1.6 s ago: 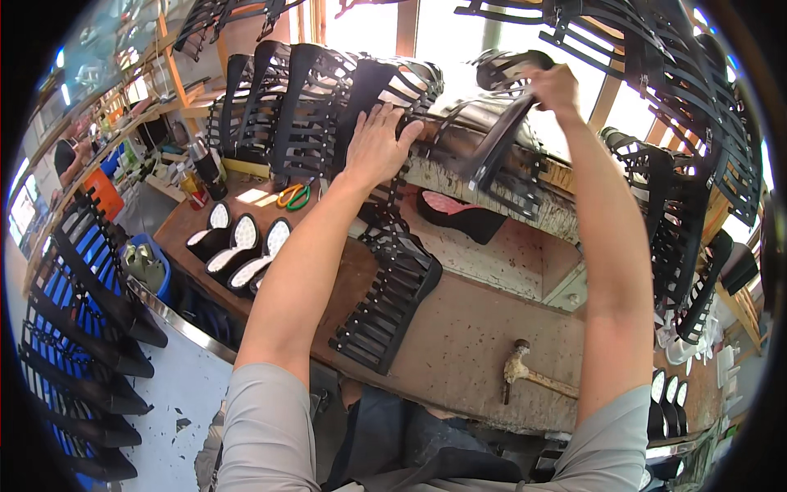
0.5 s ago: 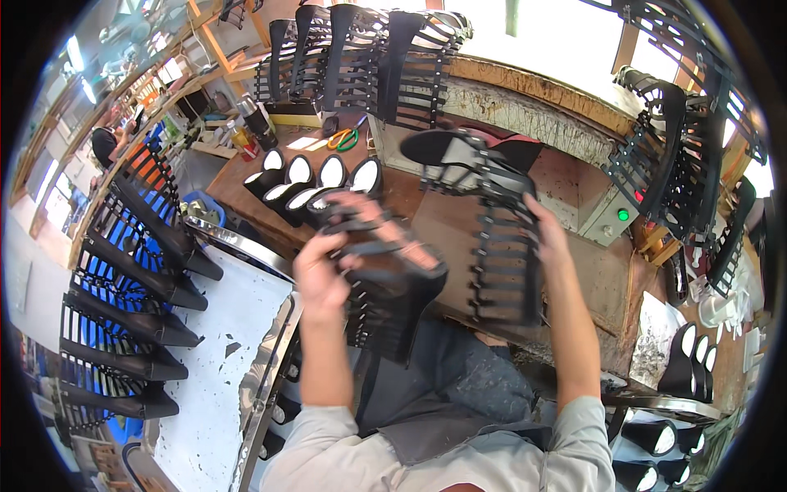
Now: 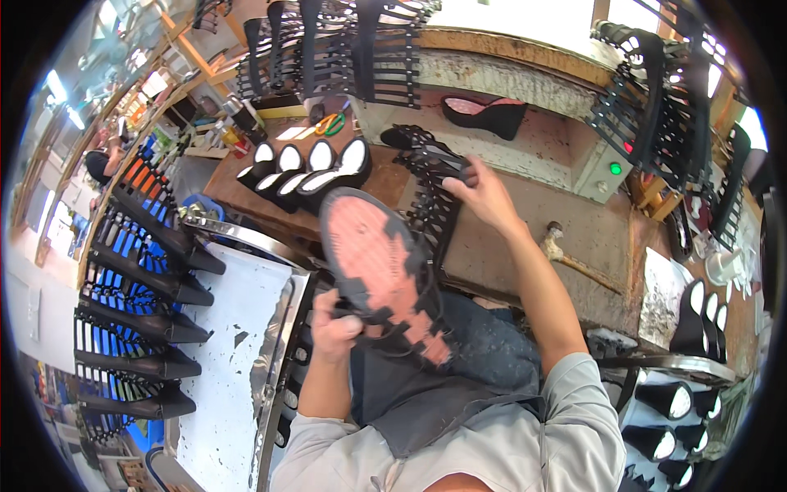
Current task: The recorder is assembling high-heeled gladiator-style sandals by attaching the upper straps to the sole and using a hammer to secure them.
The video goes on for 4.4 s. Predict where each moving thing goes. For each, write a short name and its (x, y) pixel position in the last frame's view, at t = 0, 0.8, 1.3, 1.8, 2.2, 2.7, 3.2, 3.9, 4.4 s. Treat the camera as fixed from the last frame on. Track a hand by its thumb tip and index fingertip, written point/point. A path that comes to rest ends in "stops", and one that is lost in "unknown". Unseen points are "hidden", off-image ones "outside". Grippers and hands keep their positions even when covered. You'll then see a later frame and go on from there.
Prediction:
black strappy gladiator sandal upper: (387, 283) (427, 339) (425, 332) (418, 333) (419, 348) (423, 346) (420, 342) (504, 313) (618, 352)
black wedge sole with white top: (486, 117) (484, 114) (486, 124) (510, 234) (510, 243) (510, 243) (510, 243) (510, 243) (503, 242)
left hand: (347, 331)/(358, 288) (409, 318)/(408, 298) (466, 266)/(448, 240) (399, 293)/(392, 281) (396, 321)/(400, 293) (388, 326)/(390, 292) (397, 321)/(392, 282) (449, 239)/(455, 213) (458, 230)/(433, 215)
right hand: (454, 198)/(464, 170) (513, 126)/(526, 120) (506, 115)/(520, 107) (517, 259)/(543, 223) (598, 200)/(608, 202) (591, 183)/(597, 191) (597, 209)/(603, 204) (554, 305)/(564, 279) (606, 297)/(588, 291)

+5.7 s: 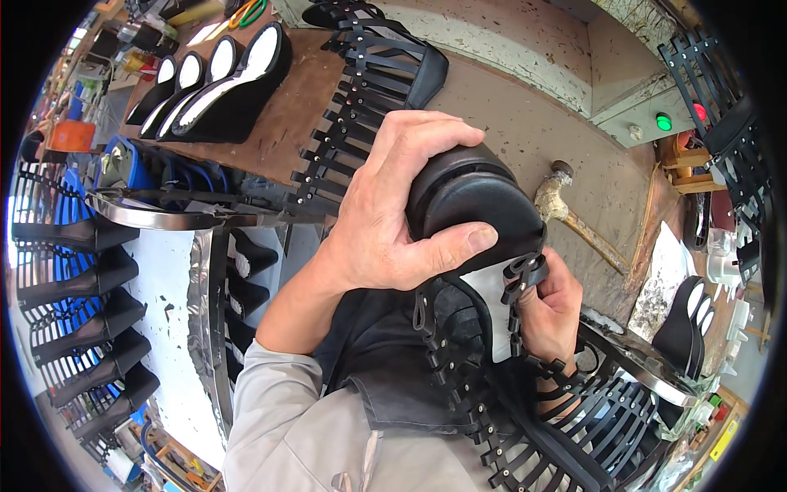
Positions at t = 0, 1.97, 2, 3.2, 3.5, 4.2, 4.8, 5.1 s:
black strappy gladiator sandal upper: (504, 332) (507, 354) (507, 354) (512, 382) (535, 367) (567, 353) (471, 474) (466, 478)
black wedge sole with white top: (449, 172) (464, 200) (464, 199) (447, 220) (399, 188) (446, 305) (403, 365) (395, 383)
left hand: (487, 248)/(474, 133) (479, 266)/(502, 158) (479, 265)/(501, 158) (484, 272)/(500, 195) (438, 199)/(418, 146) (392, 321)/(400, 283) (396, 404)/(418, 340) (373, 460)/(419, 366)
right hand: (511, 277)/(512, 248) (510, 259)/(504, 249) (510, 259)/(505, 248) (493, 282)/(491, 263) (592, 308)/(553, 270) (558, 300)/(548, 279) (449, 411)/(473, 367) (439, 423)/(456, 402)

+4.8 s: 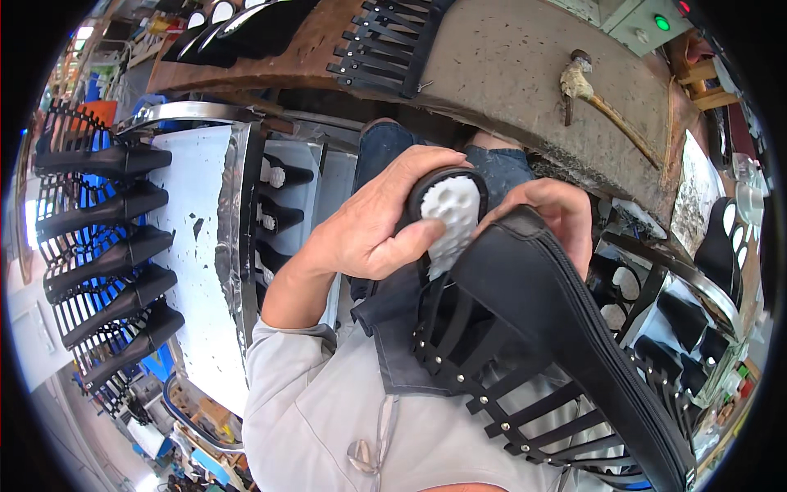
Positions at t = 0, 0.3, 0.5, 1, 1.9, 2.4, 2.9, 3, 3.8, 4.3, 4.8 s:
black strappy gladiator sandal upper: (541, 338) (537, 340) (550, 343) (581, 345) (607, 207) (579, 212) (583, 206) (587, 200) (306, 229) (269, 390) (262, 330)
black wedge sole with white top: (445, 221) (437, 236) (444, 253) (471, 267) (455, 255) (447, 257) (452, 263) (450, 257) (453, 207) (405, 275) (421, 212)
left hand: (441, 239)/(460, 155) (416, 318)/(464, 183) (436, 335)/(483, 203) (462, 350)/(505, 213) (533, 128)/(495, 142) (513, 218)/(480, 129) (520, 207)/(480, 130) (519, 197)/(475, 139) (414, 196)/(410, 113) (345, 315)/(355, 238) (376, 208)/(386, 124)
right hand: (504, 242)/(523, 184) (494, 263)/(512, 216) (499, 275)/(512, 232) (517, 276)/(532, 236) (532, 241)/(531, 176) (507, 206)/(509, 175) (511, 213)/(511, 183) (515, 210)/(511, 182) (433, 241)/(437, 124) (413, 331)/(381, 202) (413, 287)/(424, 164)

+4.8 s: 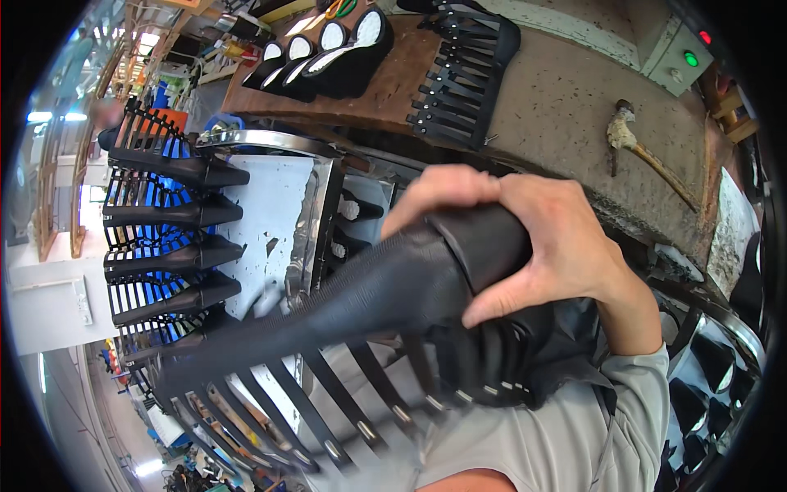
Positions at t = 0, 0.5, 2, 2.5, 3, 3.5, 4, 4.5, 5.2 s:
black strappy gladiator sandal upper: (350, 332) (449, 343) (578, 321) (538, 398) (532, 351) (507, 277) (497, 277) (532, 256) (549, 252)
black wedge sole with white top: (489, 252) (551, 253) (455, 278) (482, 330) (475, 287) (410, 293) (393, 283) (416, 266) (443, 277)
black wedge sole with white top: (350, 58) (350, 58) (350, 58) (350, 58) (350, 58) (351, 47) (443, 29) outside outside
left hand: (459, 246)/(467, 181) (470, 206)/(479, 144) (429, 170)/(467, 164) (510, 340)/(498, 236) (499, 286)/(483, 216) (384, 239)/(409, 232) (366, 228)/(389, 217) (384, 221)/(412, 207) (396, 206)/(429, 194)
right hand: (477, 312)/(494, 214) (546, 300)/(568, 210) (512, 239)/(510, 216) (535, 282)/(539, 217) (516, 241)/(521, 185) (316, 98)/(331, 62) (509, 69)/(527, 31) outside (608, 160)/(599, 127)

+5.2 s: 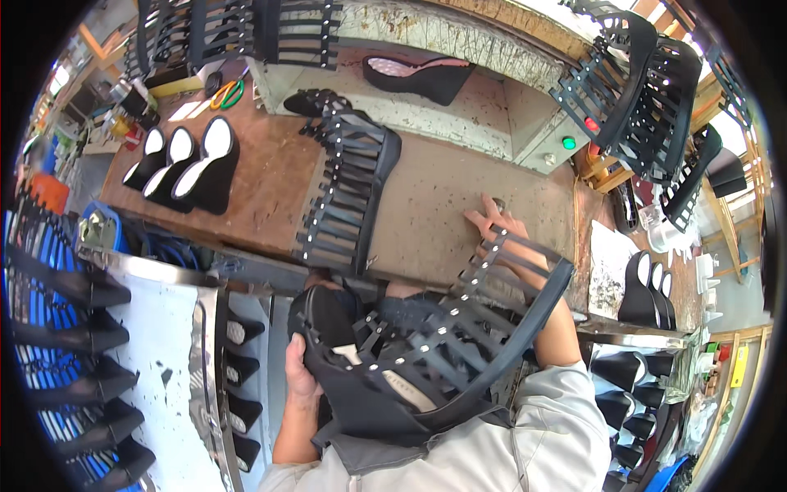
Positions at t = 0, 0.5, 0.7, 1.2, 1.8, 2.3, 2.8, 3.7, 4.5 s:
black strappy gladiator sandal upper: (443, 351) (468, 446) (465, 470) (455, 477) (458, 462) (428, 464) (445, 451) (438, 429) (449, 441)
black wedge sole with white top: (350, 394) (361, 453) (354, 466) (364, 470) (367, 454) (339, 445) (353, 437) (345, 434) (358, 432)
hammer with wooden handle: (502, 221) (500, 254) (457, 383) (420, 448) (450, 435) (433, 413) (454, 402) (497, 459) (448, 418)
left hand: (290, 335)/(319, 317) (332, 432)/(337, 363) (340, 463)/(327, 369) (351, 459)/(326, 369) (352, 441)/(329, 354) (340, 409)/(359, 346) (361, 387)/(362, 341) (329, 378)/(338, 352) (362, 386)/(359, 335)
right hand: (483, 248)/(473, 218) (499, 244)/(487, 220) (484, 340)/(421, 328) (427, 476)/(393, 429) (441, 457)/(410, 419) (456, 416)/(402, 403) (445, 441)/(413, 419) (481, 490)/(459, 470) (427, 427)/(419, 393)

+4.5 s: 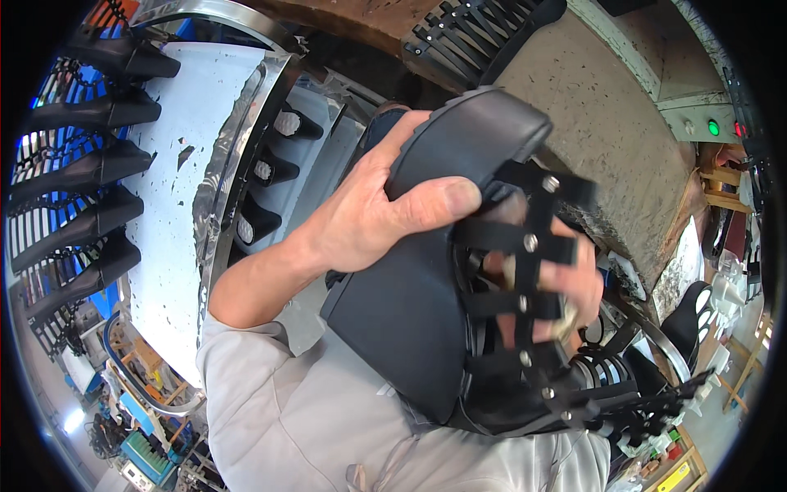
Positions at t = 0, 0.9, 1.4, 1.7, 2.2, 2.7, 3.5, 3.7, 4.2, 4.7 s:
black strappy gladiator sandal upper: (535, 338) (589, 331) (579, 370) (614, 272) (622, 213) (607, 226) (574, 233) (543, 224) (563, 234) (591, 279)
black wedge sole with white top: (412, 271) (435, 298) (447, 353) (485, 243) (460, 267) (458, 275) (461, 265) (448, 250) (454, 244) (428, 241)
hammer with wooden handle: (551, 301) hidden hidden hidden (609, 272) (607, 273) (601, 302) (570, 310) (559, 282) (514, 329)
left hand: (470, 189)/(473, 136) (449, 319)/(477, 232) (459, 348)/(479, 285) (509, 295)/(521, 187) (567, 135)/(515, 169) (543, 122)/(525, 167) (481, 294)/(478, 98) (439, 310)/(459, 114) (393, 281)/(441, 99) (353, 238)/(397, 178)
right hand: (523, 301)/(535, 244) (538, 240)/(518, 210) (561, 233)/(524, 200) (620, 220)/(567, 177) (613, 334)/(587, 264) (622, 311)/(572, 241) (574, 320)/(558, 268) (537, 335)/(524, 297) (567, 288)/(549, 259) (510, 374)/(469, 312)

